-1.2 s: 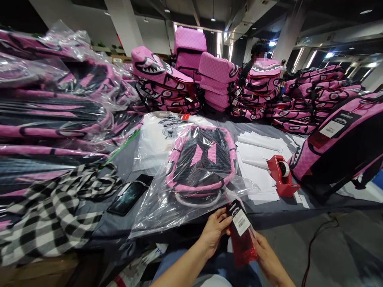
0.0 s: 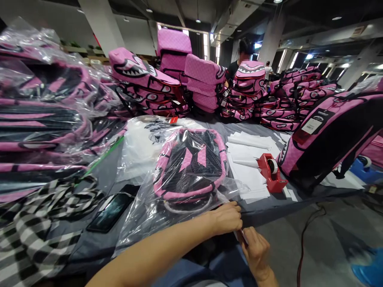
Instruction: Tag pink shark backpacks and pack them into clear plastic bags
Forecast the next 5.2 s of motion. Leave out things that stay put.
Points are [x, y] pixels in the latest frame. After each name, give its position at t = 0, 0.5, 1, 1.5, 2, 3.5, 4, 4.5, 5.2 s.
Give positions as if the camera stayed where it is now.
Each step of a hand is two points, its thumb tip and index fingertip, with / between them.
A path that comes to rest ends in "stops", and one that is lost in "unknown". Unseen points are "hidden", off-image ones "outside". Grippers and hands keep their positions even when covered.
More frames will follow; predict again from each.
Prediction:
clear plastic bag: [178, 191] [178, 191] [185, 179] [193, 183] [199, 194] [200, 198] [202, 204] [191, 202] [189, 185]
dark red hang tag with barcode: [241, 233] [229, 230] [225, 199] hidden hidden hidden hidden hidden hidden
white tissue paper sheet: [241, 235] [232, 240] [226, 199] hidden hidden hidden hidden hidden hidden
left hand: [238, 224]/[234, 232] [231, 237]/[238, 241] [222, 202]/[232, 191] [240, 149]/[236, 146] [202, 242]/[208, 236] [128, 236]/[127, 253] [121, 244]/[120, 244] [99, 268]/[122, 260] [135, 211]/[137, 202]
right hand: [243, 234]/[241, 239] [252, 249]/[245, 250] [241, 170]/[237, 172] [249, 184]/[246, 180] [255, 215]/[260, 215] unknown

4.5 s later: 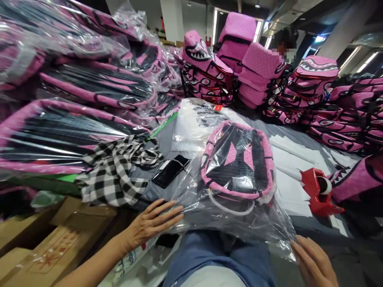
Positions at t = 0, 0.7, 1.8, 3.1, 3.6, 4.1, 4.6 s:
clear plastic bag: [233, 191] [236, 176] [240, 174] [236, 171] [237, 171] [242, 173] [238, 171]
left hand: [164, 215]/[176, 216] [194, 181]/[193, 174] [229, 195]/[222, 197] [230, 187]/[220, 190] [232, 187]/[220, 190] [229, 186]/[222, 188] [226, 186]/[220, 188]
right hand: [296, 252]/[297, 244] [289, 204]/[284, 208] [299, 209]/[295, 211] [346, 202]/[346, 206] [346, 208]/[346, 214] [310, 198]/[313, 210] [251, 184]/[255, 185]

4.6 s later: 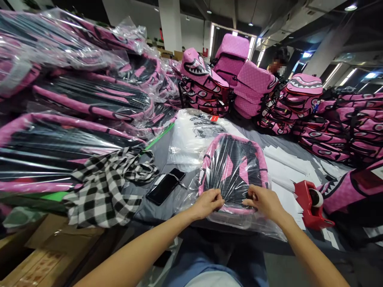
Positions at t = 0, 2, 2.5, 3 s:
right hand: [247, 199]/[251, 200] [308, 209]/[309, 223] [210, 198]/[215, 189] [209, 224]/[202, 210]

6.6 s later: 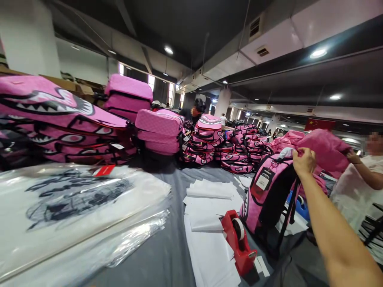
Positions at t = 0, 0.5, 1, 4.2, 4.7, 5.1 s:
pink and black shark backpack: [272, 194] [275, 197] [278, 202] outside outside outside
white tissue paper sheet: hidden hidden hidden [207, 222] [209, 249] outside

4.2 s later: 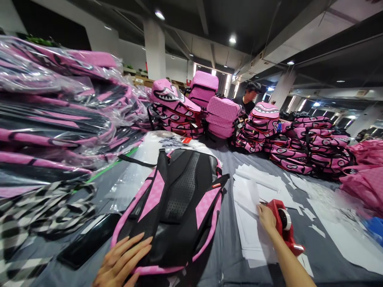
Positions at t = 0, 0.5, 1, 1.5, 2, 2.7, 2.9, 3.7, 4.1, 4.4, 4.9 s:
pink and black shark backpack: [177, 206] [167, 209] stops
dark red hang tag with barcode: [324, 188] [324, 188] [324, 188] [257, 234] outside outside outside [207, 271] [208, 277] [200, 284] [200, 277]
white tissue paper sheet: [251, 199] [255, 215] outside outside outside outside outside outside outside outside outside
left hand: [135, 265]/[153, 247] outside/[217, 273] [236, 280]/[241, 278] outside outside/[160, 275] outside outside [171, 270]/[172, 271] [168, 272]/[168, 265] [159, 279]/[166, 272] [170, 269]/[168, 270]
right hand: [259, 205]/[258, 209] [268, 223]/[264, 221] unknown

